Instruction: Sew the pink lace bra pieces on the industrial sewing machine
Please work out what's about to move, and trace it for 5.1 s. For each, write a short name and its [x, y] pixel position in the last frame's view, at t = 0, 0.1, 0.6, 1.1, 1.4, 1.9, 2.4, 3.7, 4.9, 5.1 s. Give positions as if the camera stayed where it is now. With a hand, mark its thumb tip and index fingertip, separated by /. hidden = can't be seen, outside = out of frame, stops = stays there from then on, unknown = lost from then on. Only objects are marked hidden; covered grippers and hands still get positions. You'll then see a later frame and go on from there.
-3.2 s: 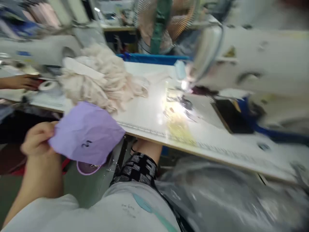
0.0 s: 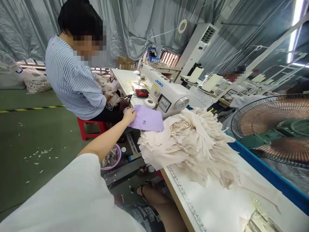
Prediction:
purple paper sheet: [146, 119] [144, 112] [155, 122] [149, 121] [149, 121] [152, 117] stops
black smartphone: hidden hidden hidden [150, 106] [155, 120] [159, 119] stops
pink lace bra piece: hidden hidden hidden hidden hidden hidden [265, 185] outside outside outside
left hand: [135, 111]/[136, 110] [134, 107]/[135, 105] [140, 122]/[145, 123] [139, 121]/[146, 121] [141, 123]/[147, 123] [140, 114]/[146, 115] [244, 186]/[246, 189] outside [163, 224]/[156, 220] [169, 220]/[175, 217]

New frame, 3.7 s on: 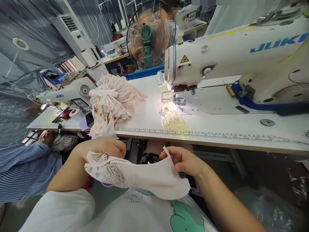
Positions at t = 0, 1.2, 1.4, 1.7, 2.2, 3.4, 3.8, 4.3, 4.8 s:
pink lace bra piece: [140, 174] [146, 158] [147, 157] [158, 153] [162, 150] [158, 158] [159, 154] stops
left hand: [117, 169]/[117, 168] [127, 160]/[130, 162] [134, 154]/[140, 147] [163, 157]/[163, 154] [163, 154]/[161, 153] [160, 154]/[163, 145] [163, 141]/[160, 145] [163, 142]/[157, 146] [164, 142]/[160, 145]
right hand: [177, 170]/[161, 157] [170, 152]/[166, 154] [168, 156]/[164, 158] [167, 156]/[163, 158] [169, 152]/[167, 155] [168, 145]/[166, 139] [174, 146]/[174, 142] [173, 146]/[174, 135] [165, 140]/[167, 135]

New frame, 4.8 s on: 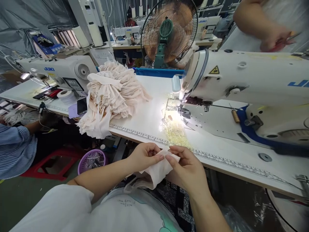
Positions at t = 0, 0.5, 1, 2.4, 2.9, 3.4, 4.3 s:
pink lace bra piece: [156, 170] [158, 162] [167, 150] [171, 150] [192, 167] [226, 195] [199, 193]
left hand: [167, 158]/[159, 157] [169, 147]/[164, 151] [175, 138]/[172, 141] [161, 139]/[161, 144] unknown
right hand: [167, 155]/[169, 148] [171, 153]/[172, 146] [181, 140]/[178, 136] [188, 135]/[188, 141] unknown

